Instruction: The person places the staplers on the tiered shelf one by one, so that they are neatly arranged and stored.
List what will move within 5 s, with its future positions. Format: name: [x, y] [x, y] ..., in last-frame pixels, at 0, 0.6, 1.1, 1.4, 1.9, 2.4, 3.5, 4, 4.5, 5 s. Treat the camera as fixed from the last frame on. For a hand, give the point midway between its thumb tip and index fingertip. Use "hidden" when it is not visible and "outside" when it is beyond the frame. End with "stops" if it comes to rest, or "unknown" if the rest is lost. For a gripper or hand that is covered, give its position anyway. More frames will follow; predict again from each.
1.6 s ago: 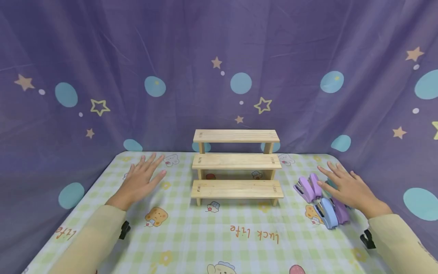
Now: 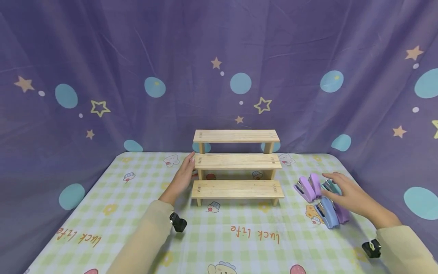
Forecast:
purple stapler: [342, 214] [342, 214] [339, 208] [339, 208] [339, 206] [333, 190] [268, 151] [241, 135] [228, 128] [224, 127]
right hand: [317, 183] [328, 192] [334, 208] [335, 213] [339, 210] [335, 194] [266, 155] [238, 140] [223, 132] [219, 130]

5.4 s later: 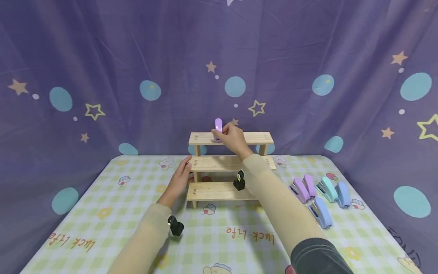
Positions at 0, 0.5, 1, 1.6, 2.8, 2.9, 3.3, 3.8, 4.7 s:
right hand: [212, 133] [212, 132] [214, 130] [223, 134] [293, 169] [297, 174] [309, 196] [319, 214] [321, 205]

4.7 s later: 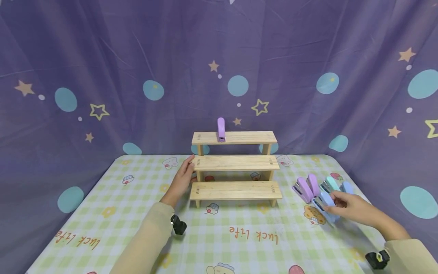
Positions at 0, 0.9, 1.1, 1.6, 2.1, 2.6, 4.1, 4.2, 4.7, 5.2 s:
blue stapler: [326, 206] [291, 168] [281, 160] [265, 143] [249, 130] [244, 129] stops
right hand: [326, 206] [290, 171] [280, 163] [261, 146] [244, 133] [240, 129] [241, 131] [241, 130] [242, 132] [255, 139]

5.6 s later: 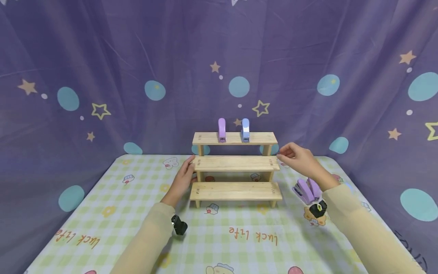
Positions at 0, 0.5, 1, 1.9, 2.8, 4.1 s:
purple stapler: [304, 191] [304, 191] [304, 191] [300, 192] [301, 192] [281, 165]
right hand: [274, 154] [292, 174] [300, 187] [297, 196] [297, 197] [279, 171]

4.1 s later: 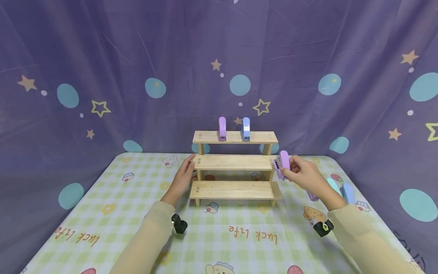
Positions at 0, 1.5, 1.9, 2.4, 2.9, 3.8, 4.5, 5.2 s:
purple stapler: [283, 165] [224, 154] stops
right hand: [279, 170] [221, 159] [219, 160] [217, 160] [217, 160] [221, 160] [238, 161] [273, 166]

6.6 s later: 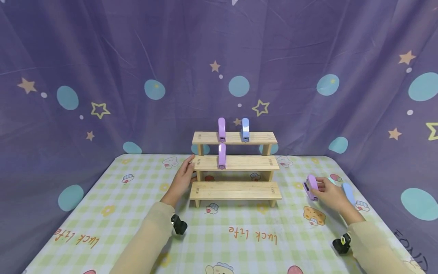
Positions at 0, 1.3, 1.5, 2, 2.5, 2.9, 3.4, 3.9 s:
purple stapler: [311, 187] [311, 188] [311, 188] [309, 184] [302, 171] [293, 164] [274, 159] [256, 158]
right hand: [308, 184] [307, 192] [307, 192] [305, 188] [297, 176] [288, 169] [269, 166] [252, 163]

